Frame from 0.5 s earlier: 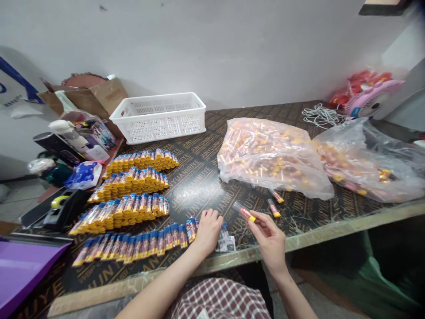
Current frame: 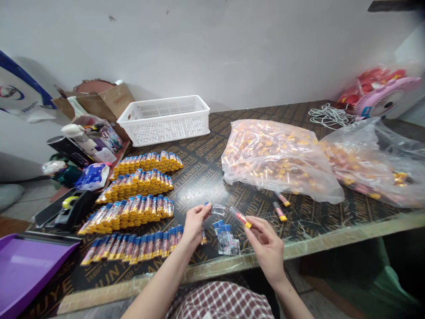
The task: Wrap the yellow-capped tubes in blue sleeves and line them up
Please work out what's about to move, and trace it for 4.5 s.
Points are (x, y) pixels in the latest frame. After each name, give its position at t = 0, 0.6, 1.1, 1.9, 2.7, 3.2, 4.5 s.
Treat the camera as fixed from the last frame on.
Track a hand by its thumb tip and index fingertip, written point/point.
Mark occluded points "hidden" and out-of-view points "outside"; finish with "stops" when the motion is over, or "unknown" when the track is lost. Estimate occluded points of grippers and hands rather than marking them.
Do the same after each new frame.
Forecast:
yellow-capped tube: (241, 218) (224, 225) (227, 240) (211, 235) hidden hidden hidden
blue and clear sleeve: (216, 209) (220, 219) (225, 236) (210, 231) hidden hidden hidden
yellow-capped tube: (280, 211) (280, 211) (280, 211) (280, 211) (280, 211) (279, 212) (222, 231)
left hand: (213, 205)/(212, 210) (218, 212)/(218, 209) (229, 230)/(227, 232) (213, 224)/(207, 222) (223, 230)/(222, 230) (228, 225)/(224, 225) (223, 220)/(224, 220)
right hand: (248, 229)/(246, 220) (235, 236)/(227, 224) (234, 254)/(228, 218) (234, 242)/(238, 208) (271, 207)/(273, 200) (278, 212)/(279, 205) (234, 242)/(231, 216)

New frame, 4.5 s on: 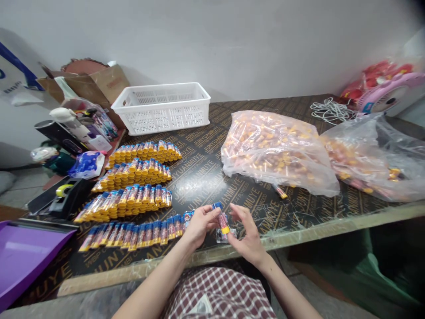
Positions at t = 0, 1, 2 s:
yellow-capped tube: (222, 221) (226, 229) hidden
blue and clear sleeve: (220, 216) (226, 226) hidden
yellow-capped tube: (280, 191) (280, 191) (271, 190)
left hand: (222, 210)/(223, 210) (231, 222)/(229, 224) (221, 223)/(220, 221)
right hand: (232, 231)/(230, 206) (232, 242)/(230, 208) (273, 195)/(271, 188)

